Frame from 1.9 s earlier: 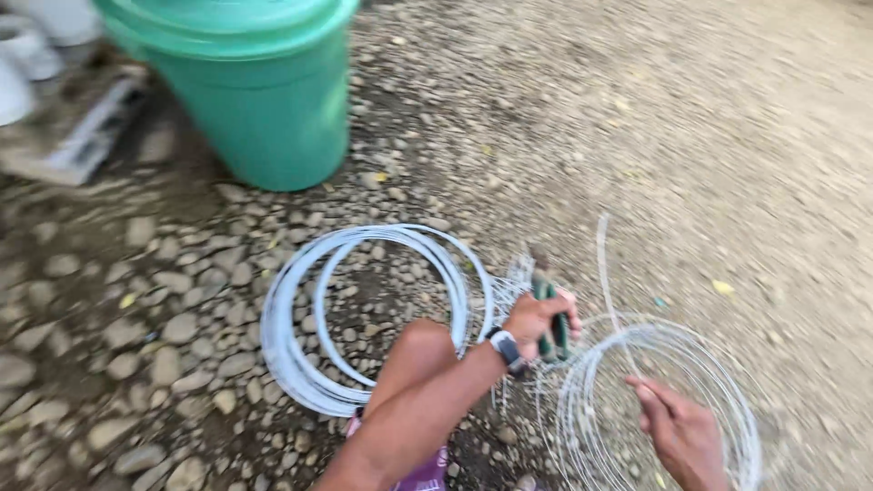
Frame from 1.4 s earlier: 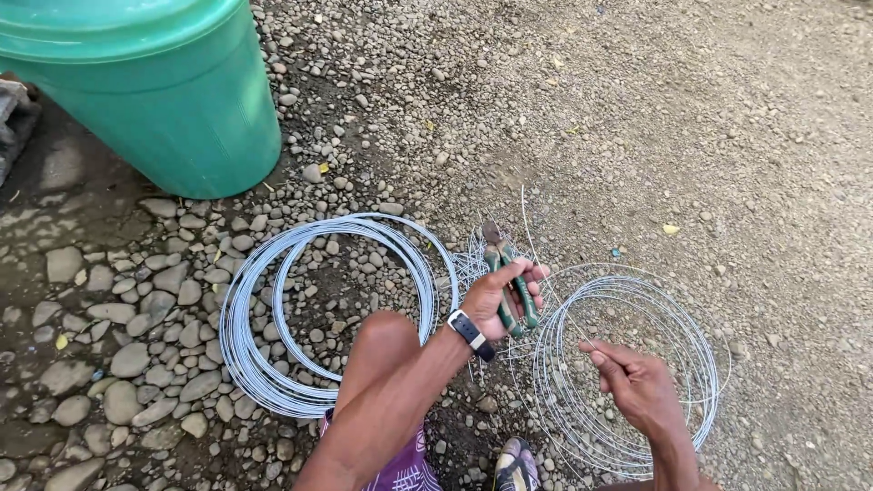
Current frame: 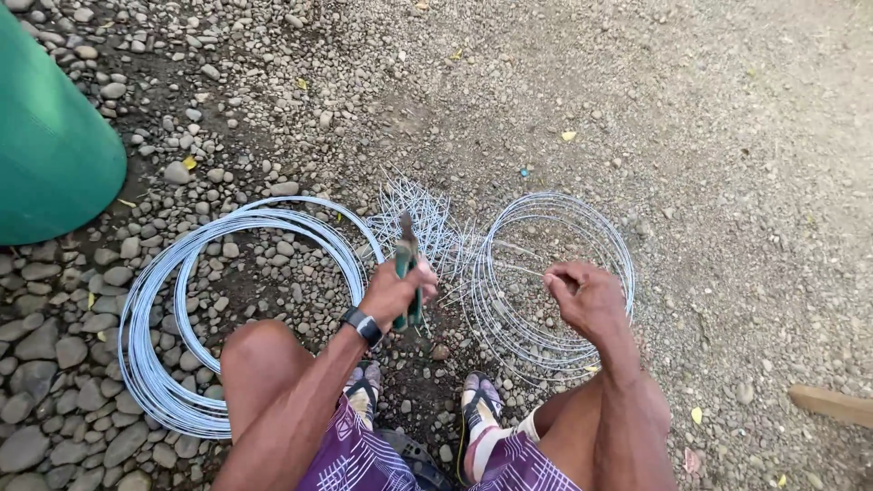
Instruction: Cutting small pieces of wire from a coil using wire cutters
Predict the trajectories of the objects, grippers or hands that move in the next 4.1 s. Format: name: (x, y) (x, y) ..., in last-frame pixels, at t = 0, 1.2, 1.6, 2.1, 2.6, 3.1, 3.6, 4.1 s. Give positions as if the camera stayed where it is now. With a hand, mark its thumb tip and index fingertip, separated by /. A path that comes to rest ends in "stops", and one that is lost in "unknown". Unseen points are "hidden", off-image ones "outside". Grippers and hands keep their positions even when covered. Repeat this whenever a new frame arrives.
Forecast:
green-handled wire cutters: (408, 266) (426, 266) (421, 268) (444, 265) (422, 259) (464, 303) (450, 281) (477, 289)
left hand: (430, 268)/(434, 278) (439, 286)/(428, 288) (414, 290)/(407, 278) (463, 265)/(464, 265) (438, 257)/(444, 264) (475, 317)/(466, 331) (454, 300)/(454, 292) (482, 310)/(471, 308)
right hand: (547, 280)/(545, 276) (524, 305)/(516, 302) (540, 322)/(529, 328) (496, 294)/(490, 300) (502, 310)/(503, 316) (514, 305)/(547, 265) (539, 274)/(534, 269) (512, 275)/(503, 270)

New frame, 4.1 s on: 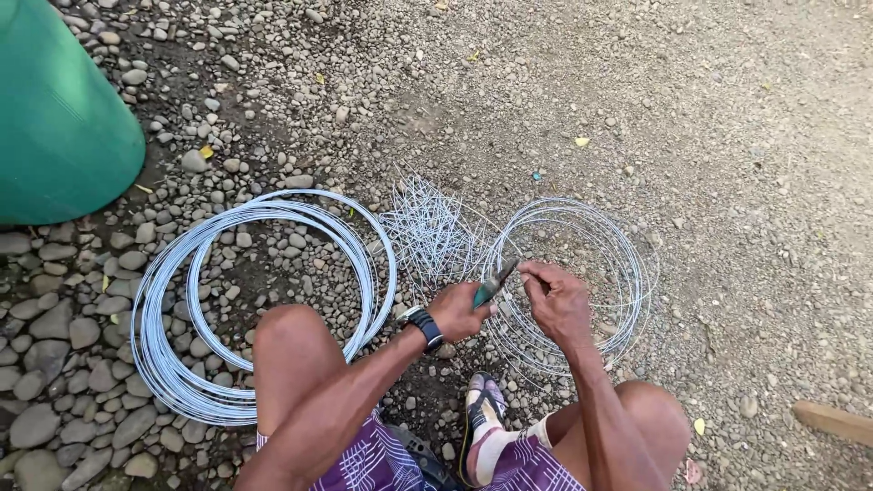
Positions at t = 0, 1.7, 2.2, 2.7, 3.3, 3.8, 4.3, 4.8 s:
green-handled wire cutters: (490, 288) (443, 248) (424, 235) (429, 250) (448, 253) (492, 295) (470, 272) (493, 288)
coil of thin silver wire: (567, 284) (554, 279) (562, 282) (573, 276) (576, 284) (584, 271) (576, 280) (575, 283)
left hand: (494, 309)/(483, 307) (443, 271)/(438, 270) (443, 238)/(451, 244) (453, 259)/(452, 261) (466, 253)/(474, 264) (499, 319)/(493, 327) (473, 297)/(470, 293) (489, 310)/(478, 310)
right hand: (527, 274)/(519, 270) (832, 248)/(827, 266) (811, 143)/(778, 141) (507, 273)/(506, 269) (528, 313)/(531, 327) (551, 295)/(587, 267) (561, 275)/(560, 268) (527, 270)/(526, 267)

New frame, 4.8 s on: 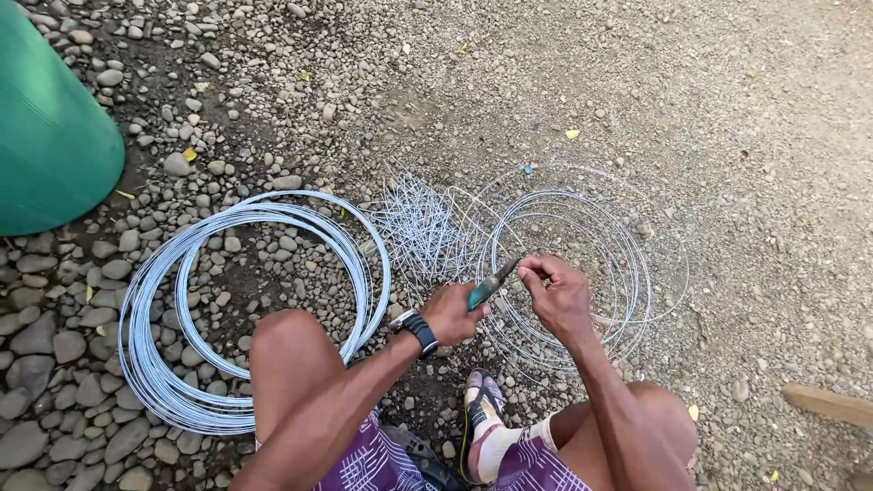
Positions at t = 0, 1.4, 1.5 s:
green-handled wire cutters: (487, 288) (441, 271) (453, 272)
coil of thin silver wire: (569, 282) (542, 292) (558, 298)
left hand: (483, 310)/(472, 311) (434, 293)/(427, 291) (443, 296)/(434, 294)
right hand: (520, 269)/(520, 266) (546, 314)/(536, 312) (545, 312)/(538, 308)

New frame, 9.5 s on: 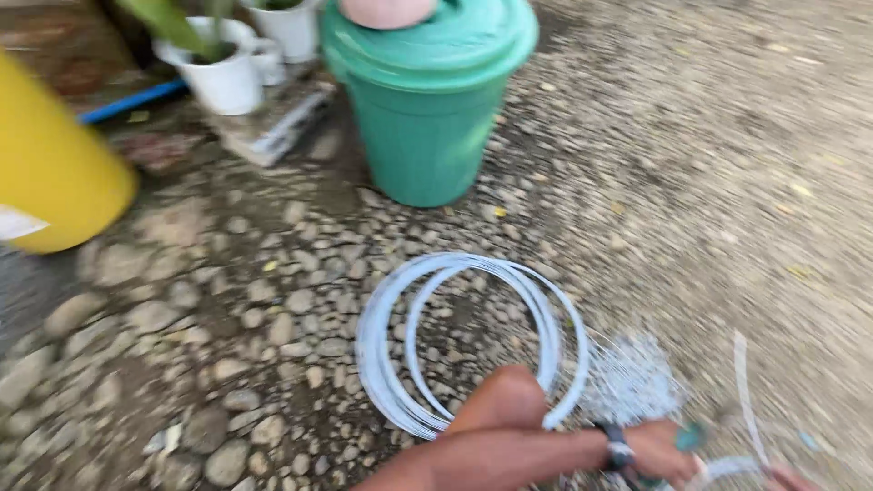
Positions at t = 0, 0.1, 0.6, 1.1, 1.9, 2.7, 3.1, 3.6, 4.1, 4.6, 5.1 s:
green-handled wire cutters: (692, 436) (660, 415) (670, 396) (679, 414) (667, 431) (676, 468) (673, 465) (660, 427) (637, 410) (629, 394) (686, 417)
short bent wire piece: hidden hidden hidden hidden hidden hidden hidden (697, 373) (683, 390) (663, 363) hidden
left hand: (690, 466)/(678, 461) (668, 451)/(670, 446) (699, 413)/(703, 413) (706, 420)/(709, 440) (683, 460)/(666, 468) (661, 488)/(651, 474) (658, 481)/(648, 471) (647, 448)/(637, 442) (613, 418)/(610, 399) (607, 398)/(608, 388) (707, 434)/(707, 435)

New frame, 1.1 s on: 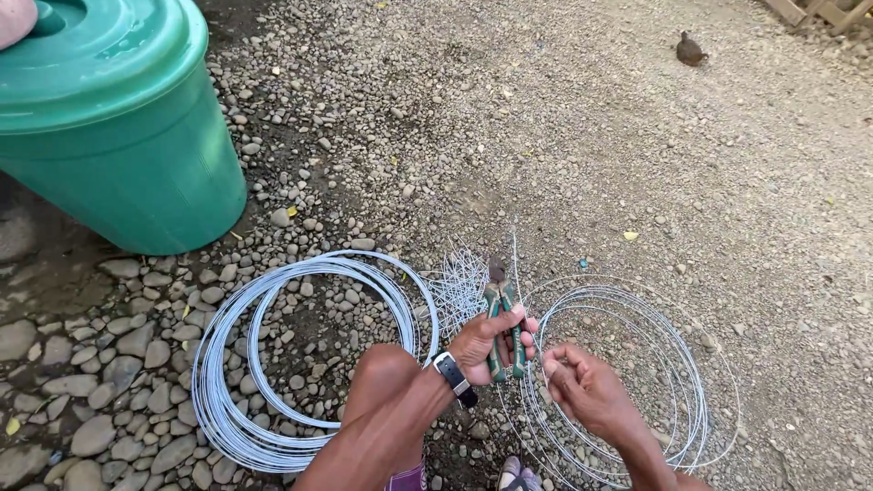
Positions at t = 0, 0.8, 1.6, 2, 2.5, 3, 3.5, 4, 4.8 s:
green-handled wire cutters: (502, 318) (506, 334) (532, 352) (530, 351) (510, 329) (496, 323) (489, 312) (520, 311) (485, 326)
coil of thin silver wire: (617, 382) (614, 365) (625, 372) (623, 370) (617, 377) (615, 369) (602, 366) (607, 360) (635, 387)
left hand: (519, 311)/(528, 324) (524, 348)/(517, 362) (529, 375)/(519, 368) (525, 370)/(517, 368) (509, 351)/(501, 351) (483, 340)/(475, 326) (475, 326)/(473, 317) (536, 315)/(538, 315) (501, 328)/(503, 341)
right hand: (549, 369)/(545, 376) (590, 365)/(621, 337) (578, 334)/(577, 328) (570, 335)/(570, 333) (572, 370)/(568, 371) (599, 392)/(591, 391) (639, 386)/(630, 387) (575, 351)/(565, 352) (602, 386)/(623, 402)

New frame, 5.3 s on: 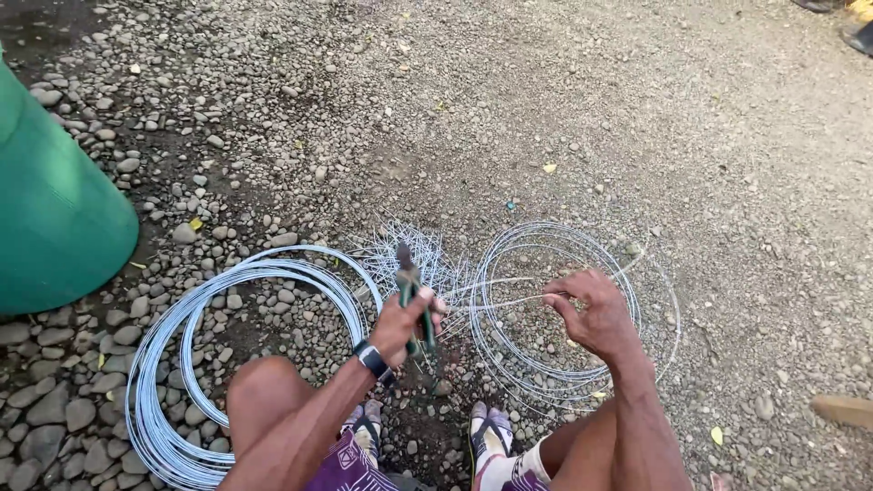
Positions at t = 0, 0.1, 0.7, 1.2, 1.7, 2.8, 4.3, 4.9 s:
green-handled wire cutters: (412, 293) (402, 286) (483, 308) (469, 301) (421, 294) (428, 292) (473, 303) (476, 306)
coil of thin silver wire: (554, 308) (550, 309) (542, 300) (542, 306) (526, 309) (523, 305) (547, 304) (541, 298)
left hand: (428, 288)/(434, 302) (422, 285)/(427, 295) (486, 331)/(476, 331) (474, 320)/(463, 325) (407, 312)/(404, 306) (442, 286)/(447, 291) (475, 326)/(470, 315) (478, 326)/(466, 321)
right hand: (544, 301)/(547, 295) (546, 292)/(547, 291) (515, 283)/(512, 279) (501, 301)/(498, 298) (534, 332)/(552, 347) (504, 340)/(507, 345) (515, 287)/(511, 281) (504, 290)/(500, 289)

